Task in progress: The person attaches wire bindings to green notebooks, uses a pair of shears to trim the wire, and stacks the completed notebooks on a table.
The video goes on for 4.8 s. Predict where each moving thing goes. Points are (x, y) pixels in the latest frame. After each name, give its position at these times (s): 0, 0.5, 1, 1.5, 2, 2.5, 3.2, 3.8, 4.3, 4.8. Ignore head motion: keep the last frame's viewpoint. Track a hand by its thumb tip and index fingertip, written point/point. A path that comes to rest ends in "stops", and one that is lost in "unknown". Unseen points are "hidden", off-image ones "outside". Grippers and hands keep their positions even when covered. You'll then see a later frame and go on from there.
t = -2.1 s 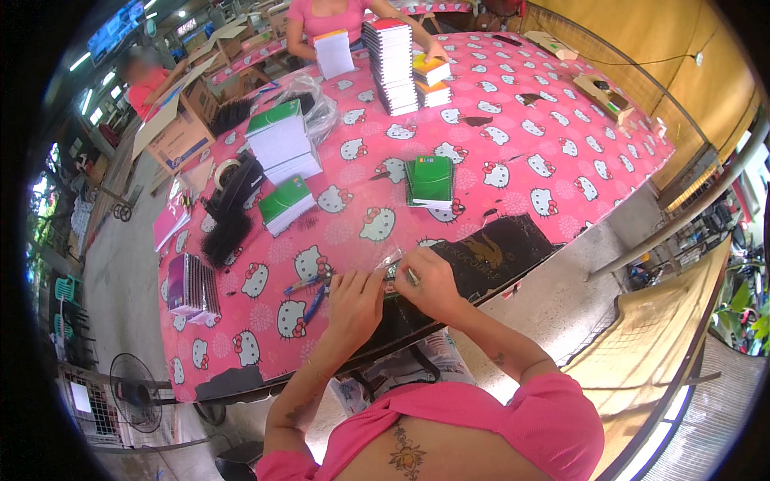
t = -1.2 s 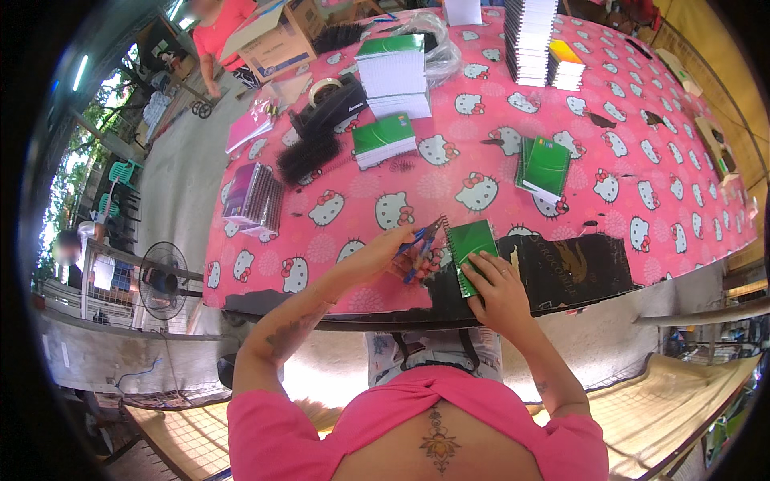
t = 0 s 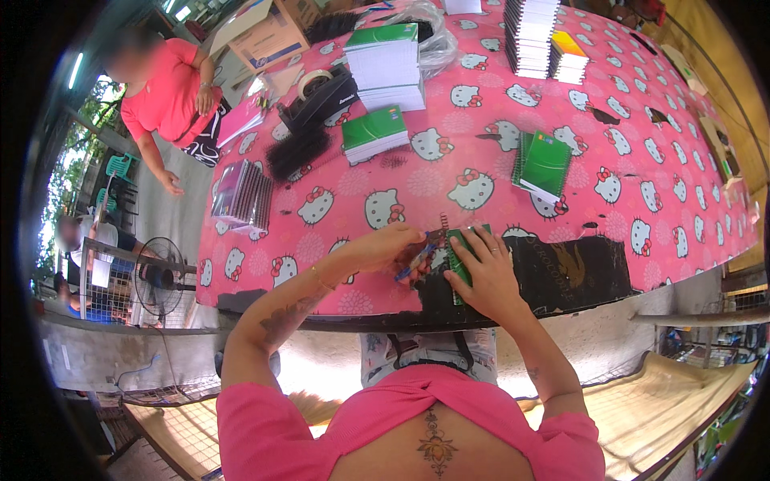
blue-handled wire cutters: (416, 259) (416, 256) (383, 244) (376, 257) (363, 249) (330, 265) (330, 265) (330, 265) (330, 265) (377, 242)
green spiral notebook: (469, 257) (470, 255) (478, 268) (478, 268) (468, 284) (443, 278) (593, 120) (541, 159) stops
green spiral notebook: (373, 127) (373, 127) (373, 127) (373, 127) (373, 127) (373, 127) (374, 129) (465, 215) (465, 257) (461, 260)
left hand: (423, 235)/(427, 252) (425, 236)/(425, 251) (411, 256)/(412, 231) (413, 258)/(407, 230) (408, 250)/(398, 217) (432, 298)/(436, 282) (387, 161)/(384, 144) (437, 219)/(452, 204) (337, 172)/(332, 169) (388, 252)/(386, 222)
right hand: (451, 274)/(456, 240) (452, 271)/(460, 238) (443, 204)/(442, 191) (413, 171)/(409, 152) (447, 326)/(430, 287) (451, 292)/(456, 270) (583, 117)/(593, 96) (469, 220)/(474, 199) (476, 260)/(491, 242) (469, 272)/(468, 257)

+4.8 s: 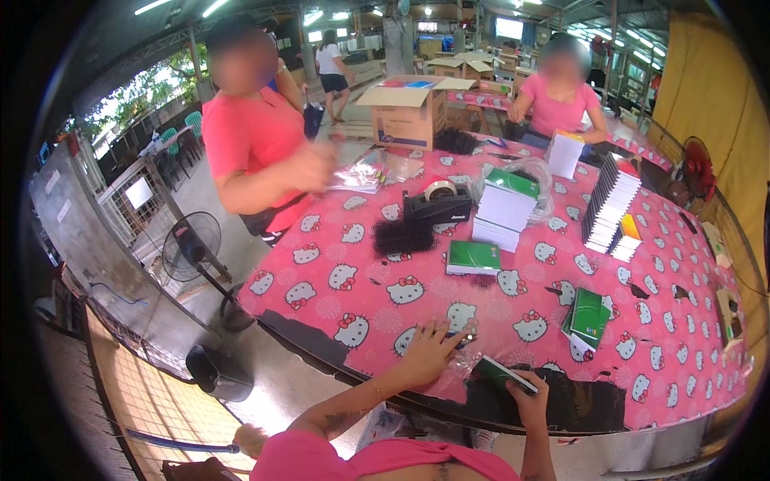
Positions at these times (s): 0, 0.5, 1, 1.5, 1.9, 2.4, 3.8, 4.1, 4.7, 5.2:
blue-handled wire cutters: (462, 340) (379, 313) stops
green spiral notebook: (502, 378) (490, 379) (479, 377) (483, 375) (493, 375) (495, 373) (493, 379) (491, 379) (471, 380) (471, 385)
black spiral binding coil: hidden hidden (439, 356) (442, 354) (464, 354) hidden hidden hidden hidden hidden
left hand: (448, 352)/(460, 329) (466, 384)/(475, 363) (437, 360)/(437, 350) (444, 361)/(447, 354) (460, 361)/(467, 349) (480, 370)/(483, 344) (474, 390)/(477, 354) (477, 403)/(482, 361) (465, 387)/(466, 351) (474, 388)/(467, 342)
right hand: (506, 388)/(510, 377) (488, 386)/(490, 373) (485, 386)/(486, 373) (489, 383)/(489, 371) (496, 383)/(498, 372) (495, 379)/(499, 368) (495, 384)/(498, 370) (495, 382)/(497, 370) (474, 385)/(475, 369) (472, 389)/(471, 373)

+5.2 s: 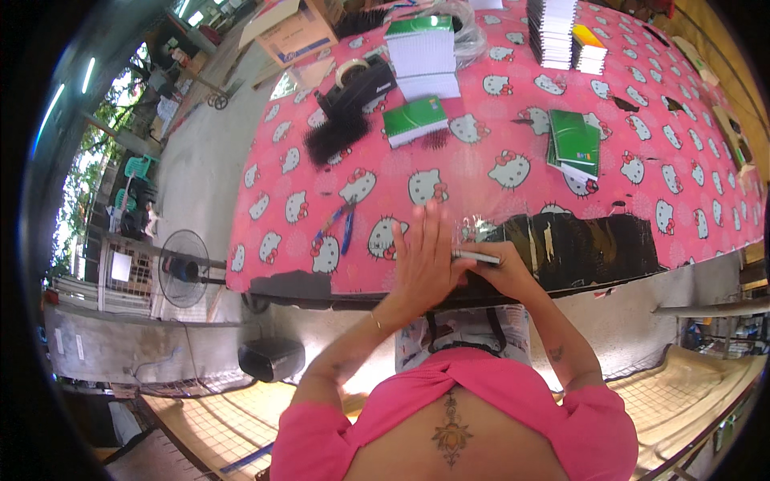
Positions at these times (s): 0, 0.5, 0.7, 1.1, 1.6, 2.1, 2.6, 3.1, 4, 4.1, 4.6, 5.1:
blue-handled wire cutters: (339, 222) (339, 222) (339, 222) (339, 222) (339, 222) (339, 222) (339, 222) (344, 225) (431, 246) (430, 246) (438, 229) (387, 223)
green spiral notebook: (469, 260) (476, 263) (451, 258) (479, 263) (481, 260) (483, 258) (490, 254) (474, 237) (481, 241) (480, 241) (481, 240) (523, 192)
left hand: (472, 263)/(439, 215) (485, 276)/(461, 225) (484, 308)/(477, 262) (480, 265)/(482, 248) (475, 264)/(482, 244) (478, 264)/(474, 246) (474, 264)/(481, 242) (352, 235)/(337, 209) (429, 227)/(437, 244) (431, 230)/(436, 246) (436, 239)/(427, 233) (435, 169)/(432, 163)
right hand: (468, 266)/(459, 248) (469, 269)/(458, 252) (467, 267)/(459, 252) (468, 268)/(462, 253) (471, 270)/(463, 251) (498, 258)/(496, 253) (502, 247)/(507, 247) (496, 264)/(478, 246) (490, 281)/(477, 257) (490, 282)/(477, 257) (491, 281)/(478, 256) (541, 226)/(534, 193)

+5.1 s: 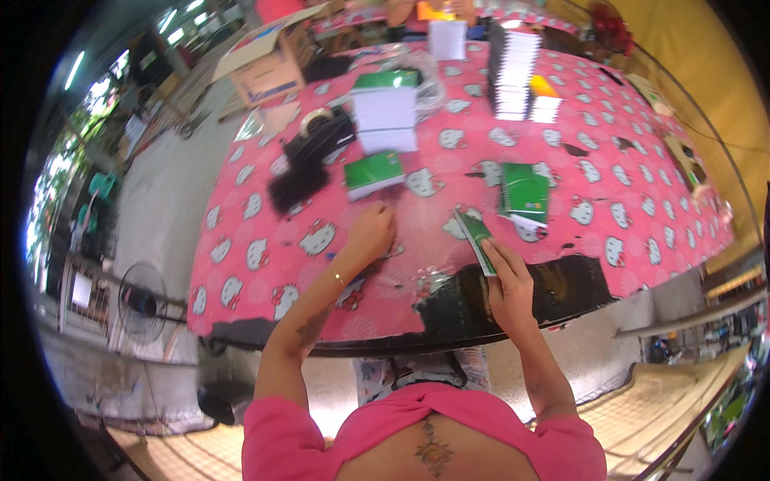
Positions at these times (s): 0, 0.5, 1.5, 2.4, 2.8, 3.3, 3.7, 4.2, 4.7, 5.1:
green spiral notebook: (478, 242) (541, 189) (528, 192) stops
green spiral notebook: (373, 171) (373, 171) (372, 167) (449, 277) (450, 278) (445, 282) (442, 281) (438, 282) (441, 284) (438, 289)
black spiral binding coil: hidden hidden hidden hidden hidden (400, 256) (359, 242) (383, 279) (402, 271) hidden
left hand: (394, 220)/(391, 214) (449, 187)/(446, 163) (370, 192)/(377, 177) (315, 195)/(309, 189) (320, 196)/(313, 192) (410, 268)/(406, 250) (365, 256)/(359, 234) (392, 284)/(392, 268) (407, 284)/(407, 263) (411, 285)/(410, 266)
right hand: (495, 273)/(488, 243) (556, 211)/(557, 193) (501, 258)/(502, 242) (462, 284)/(461, 274) (462, 285)/(461, 274) (458, 288)/(454, 274) (454, 287)/(451, 274) (450, 290)/(444, 276) (450, 290)/(444, 276) (448, 298)/(442, 284)

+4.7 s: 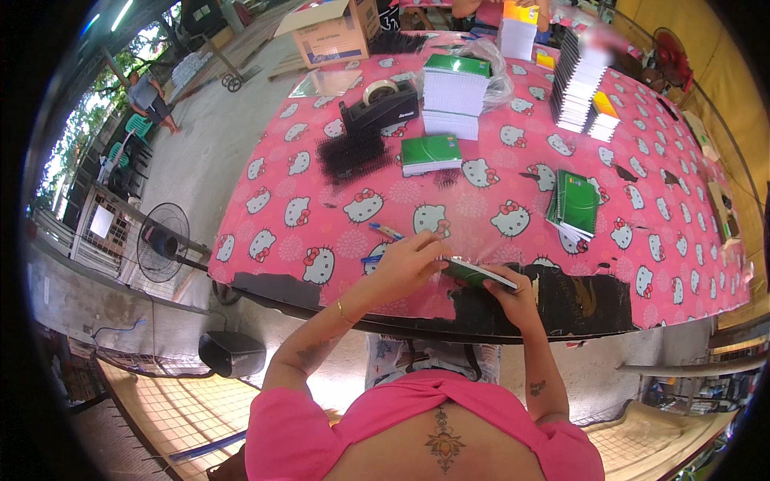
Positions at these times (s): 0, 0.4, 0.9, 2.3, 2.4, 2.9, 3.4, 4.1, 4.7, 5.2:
left hand: (445, 269)/(449, 248) (449, 271)/(452, 252) (458, 283)/(452, 250) (466, 302)/(462, 262) (460, 289)/(463, 274) (479, 302)/(467, 252) (489, 296)/(479, 237) (467, 297)/(458, 275) (474, 282)/(468, 270) (468, 308)/(449, 294)
right hand: (485, 284)/(481, 268) (481, 290)/(478, 276) (482, 286)/(482, 271) (475, 288)/(473, 272) (470, 291)/(466, 276) (469, 291)/(465, 276) (476, 284)/(477, 278) stops

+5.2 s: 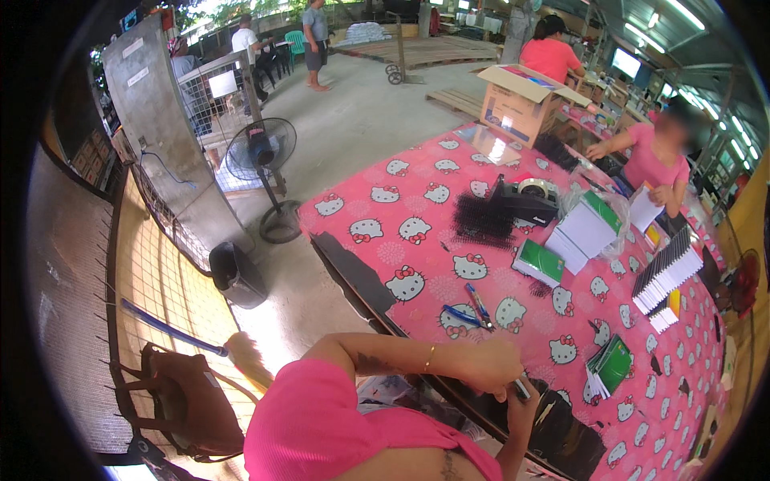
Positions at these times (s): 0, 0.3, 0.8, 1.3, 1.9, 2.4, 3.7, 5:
green spiral notebook: (519, 387) (513, 381) (518, 381) (521, 380) (520, 383) (509, 367) (523, 383) (534, 373)
left hand: (498, 393)/(492, 375) (499, 374)/(501, 362) (510, 376)/(513, 363) (510, 380)/(521, 361) (516, 401)/(543, 356) (516, 410)/(542, 370) (517, 382)/(522, 374) (472, 327)/(491, 310)
right hand: (508, 383)/(511, 372) (506, 383)/(511, 371) (508, 380)/(511, 369) (510, 382)/(511, 375) (509, 383)/(509, 376) (517, 382)/(519, 374) (524, 391)/(528, 381) (517, 403)/(527, 382)

